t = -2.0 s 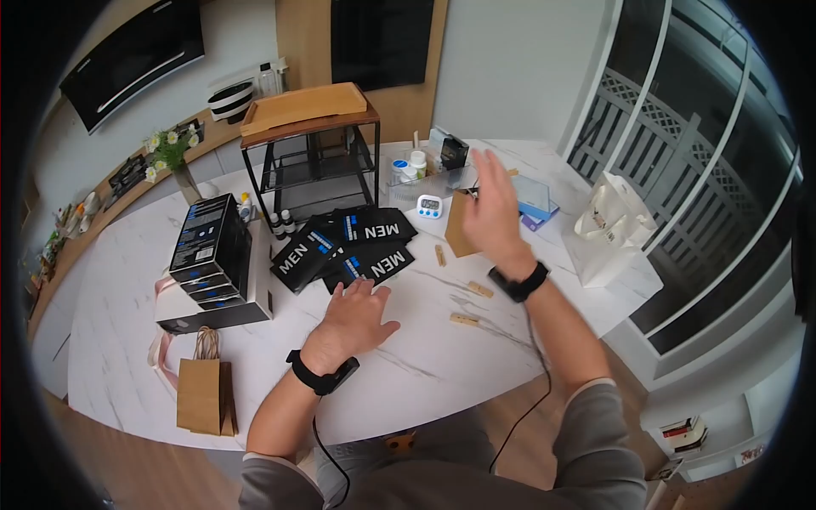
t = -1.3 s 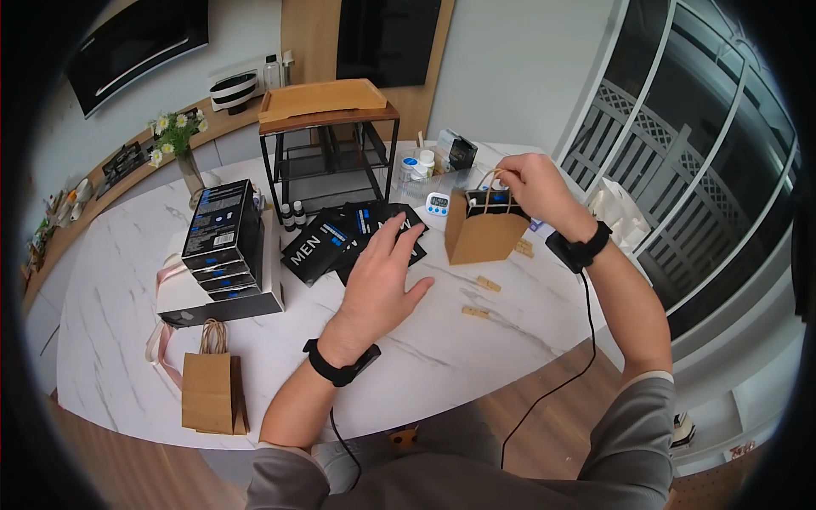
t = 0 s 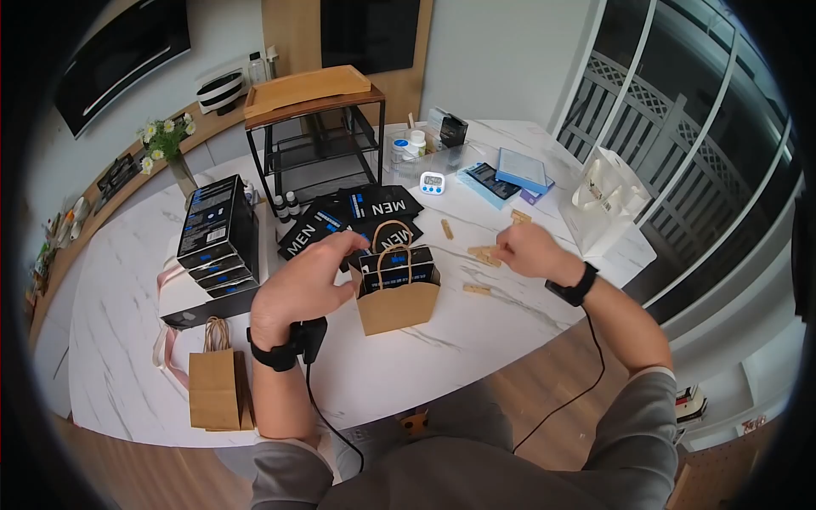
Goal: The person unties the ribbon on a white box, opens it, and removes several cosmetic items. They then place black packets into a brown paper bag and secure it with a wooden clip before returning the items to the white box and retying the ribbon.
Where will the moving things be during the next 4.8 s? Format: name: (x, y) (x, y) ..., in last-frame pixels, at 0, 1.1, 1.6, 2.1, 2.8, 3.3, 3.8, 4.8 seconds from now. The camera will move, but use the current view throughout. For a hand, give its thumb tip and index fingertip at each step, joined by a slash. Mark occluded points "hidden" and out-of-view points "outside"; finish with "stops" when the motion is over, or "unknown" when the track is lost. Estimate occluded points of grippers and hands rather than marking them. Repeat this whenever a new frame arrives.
brown paper bag: (398, 305) (396, 312) (385, 309) (392, 300) (335, 202) (353, 187) (214, 260) (219, 380)
black MEN box: (396, 266) (404, 259) (469, 173) (450, 234) (466, 221) (466, 221) (466, 221) (437, 237)
wooden clip: (485, 254) hidden (479, 274) stops
left hand: (358, 290)/(363, 244) (372, 289)/(360, 260) (353, 279)/(352, 271) (367, 292)/(365, 282) (297, 192)/(291, 184) (332, 203)/(307, 178) (179, 277)/(138, 240) (244, 403)/(194, 378)
right hand: (497, 256)/(506, 257) (425, 263)/(420, 236) (502, 170)/(509, 150) (465, 226)/(468, 208) (367, 218)/(383, 196) (383, 199)/(385, 179) (387, 203)/(401, 157) (436, 225)/(442, 210)

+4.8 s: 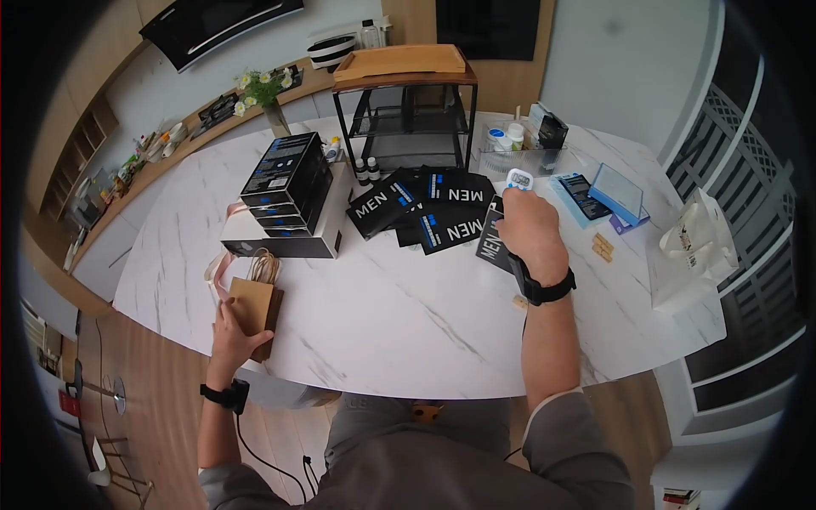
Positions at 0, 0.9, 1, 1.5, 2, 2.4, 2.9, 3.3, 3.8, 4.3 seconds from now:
black MEN box: (495, 238) (399, 225) (399, 224) (431, 165) (410, 121) (396, 144) (389, 155) (374, 152) (359, 171) (332, 168)
black MEN packet: hidden hidden hidden hidden (450, 180) (420, 195) (383, 241) (388, 250) (389, 263) (382, 250)
left hand: (266, 335)/(231, 299) (376, 265)/(351, 196) (376, 262)/(357, 194) (365, 170)/(415, 112) (360, 110)/(405, 68) (341, 136)/(392, 92) (334, 157)/(383, 106) (317, 170)/(358, 107) (303, 200)/(337, 125) (288, 204)/(309, 122)
right hand: (499, 225)/(511, 211) (432, 215)/(427, 180) (437, 213)/(429, 171) (471, 193)/(471, 160) (479, 192)/(480, 184) (475, 181)/(477, 166) (420, 254)/(417, 228) (426, 239)/(427, 197) (418, 214)/(427, 191) (398, 275)/(395, 228)

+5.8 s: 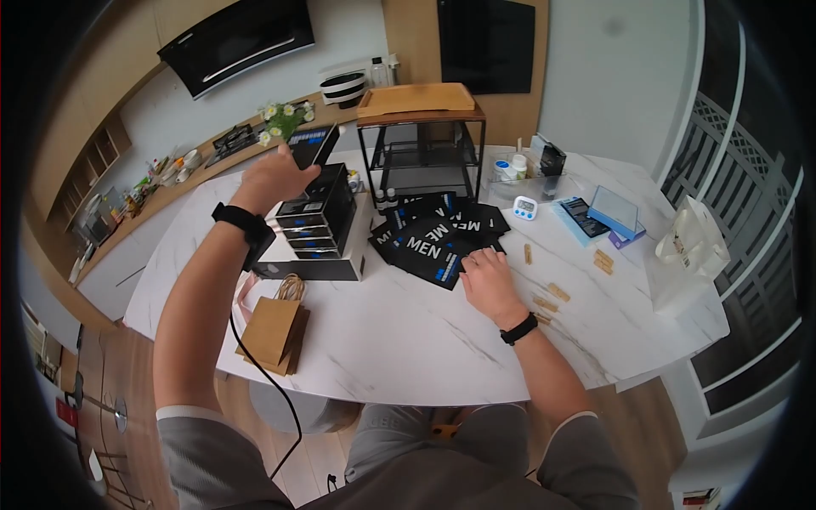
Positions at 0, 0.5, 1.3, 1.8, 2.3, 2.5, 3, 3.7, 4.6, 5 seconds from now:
black MEN box: (310, 147) (310, 183) stops
wooden clip: (546, 305) (546, 305) (546, 305) (538, 298) (549, 292) (553, 290) (563, 284) stops
wooden clip: (542, 319) (542, 319) (542, 319) (536, 307) (551, 299) (556, 297) (570, 290) stops
small bunch of wooden clips: (603, 261) (603, 261) (603, 261) (603, 261) (603, 261) (603, 261) (592, 261) hidden (577, 280) (577, 280)
left hand: (315, 166)/(278, 149) (429, 201)/(433, 183) (435, 292)/(438, 279) (430, 290)/(433, 283) (428, 289)/(432, 284) (427, 290)/(432, 284) (428, 289)/(431, 285) (427, 289)/(430, 286) (434, 297)/(433, 295) (436, 300)/(432, 297)
right hand: (462, 275)/(466, 266) (464, 280)/(463, 277) (468, 276)/(477, 272) (527, 312)/(546, 277) (524, 271)/(528, 249) (542, 282)/(552, 261) (570, 260)/(587, 250) (554, 280)/(556, 256) (452, 297)/(463, 301) (459, 290)/(467, 293)

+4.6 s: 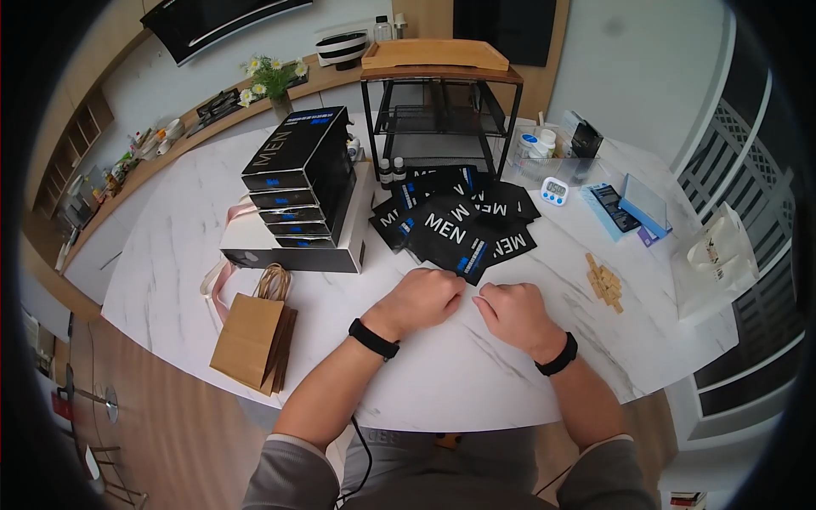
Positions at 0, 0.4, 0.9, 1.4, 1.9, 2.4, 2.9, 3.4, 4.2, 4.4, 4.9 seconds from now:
black MEN box: (296, 149) (296, 149) (296, 149) (296, 149) (296, 149) (313, 144) (487, 190) (519, 248) (499, 263) (504, 270) (508, 281)
left hand: (454, 298)/(453, 295) (458, 303)/(453, 299) (463, 305)/(453, 301) (465, 300)/(456, 298) (456, 292)/(459, 291) (312, 154)/(271, 141) (466, 254)/(466, 160) (537, 287)/(544, 206) (530, 298)/(496, 200) (526, 299)/(501, 208) (528, 318)/(509, 221)
right hand: (478, 301)/(491, 305) (487, 292)/(495, 295) (496, 282)/(501, 287) (497, 282)/(503, 288) (495, 283)/(502, 287) (496, 286)/(503, 290) (514, 281)/(536, 240) (508, 288)/(533, 258) (488, 316)/(517, 253) (527, 310)/(563, 243) (537, 301)/(539, 264)

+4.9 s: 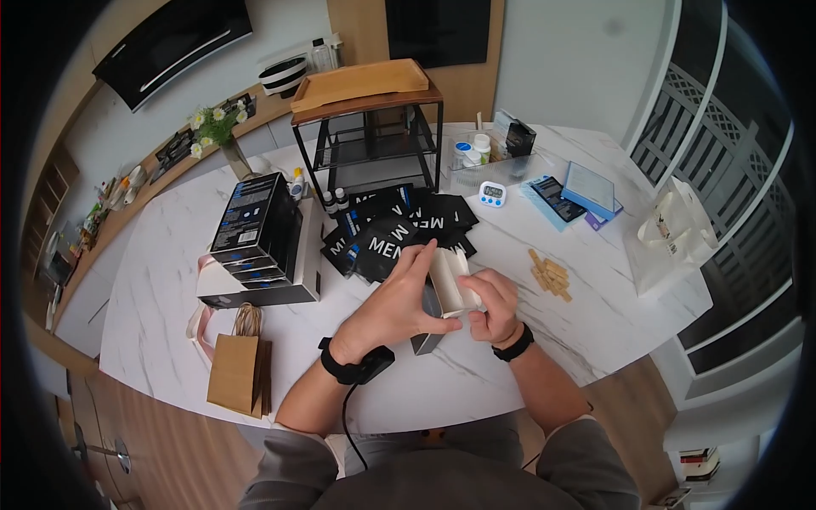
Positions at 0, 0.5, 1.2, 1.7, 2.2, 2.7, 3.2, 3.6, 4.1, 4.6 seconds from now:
black MEN box: (442, 293) (440, 294) (358, 266) (368, 268) (390, 277) (386, 271) (432, 311) (434, 329) (448, 313) (448, 328)
black MEN packet: (384, 255) (384, 255) (384, 255) (393, 273) (400, 288) (407, 300) (446, 323) (395, 352) (400, 335) (381, 342)
black MEN packet: (398, 235) (398, 235) (398, 235) (398, 235) (398, 235) (398, 235) (398, 235) (398, 235) (398, 235) (378, 251)
left hand: (457, 328)/(432, 243) (459, 325)/(436, 241) (372, 291)/(339, 213) (369, 300)/(335, 208) (385, 322)/(358, 222) (390, 310)/(355, 213) (443, 342)/(421, 238) (448, 354)/(432, 246) (452, 350)/(426, 252) (439, 375)/(436, 288)
right hand: (462, 312)/(462, 278) (458, 309)/(464, 288) (453, 278)/(460, 249) (407, 291)/(405, 265) (401, 297)/(386, 275) (435, 286)/(429, 281) (534, 264)/(522, 244) (485, 299)/(478, 276) (485, 266)/(473, 236) (408, 254)/(383, 230)

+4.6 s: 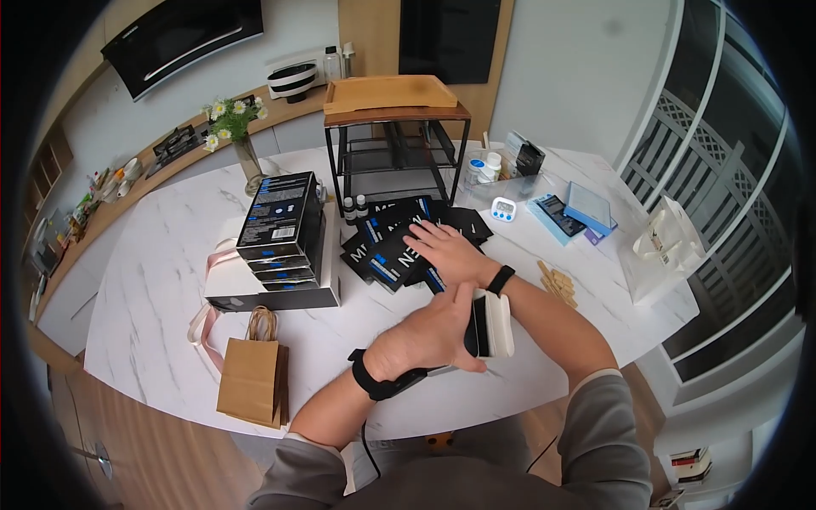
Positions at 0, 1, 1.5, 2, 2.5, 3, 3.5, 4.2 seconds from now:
black MEN box: (479, 329) (454, 309) (461, 301) (460, 300) (461, 295) (448, 299) (447, 299) (459, 297)
black MEN packet: (399, 259) (506, 261) hidden hidden hidden hidden hidden hidden
black MEN packet: (386, 226) (386, 226) (386, 226) (393, 230) (435, 207) (501, 249) (490, 248) hidden
left hand: (480, 371)/(474, 290) (476, 330)/(444, 252) (470, 335)/(444, 257) (462, 341)/(446, 261) (468, 333)/(446, 257) (466, 322)/(436, 249) (468, 322)/(435, 250) (462, 334)/(441, 261)
right hand: (430, 262)/(408, 238) (533, 262)/(525, 240) (496, 245)/(483, 218) (422, 239)/(398, 221) (470, 198)/(462, 193) (527, 241)/(516, 231) (517, 247)/(508, 232) (417, 235)/(412, 204)

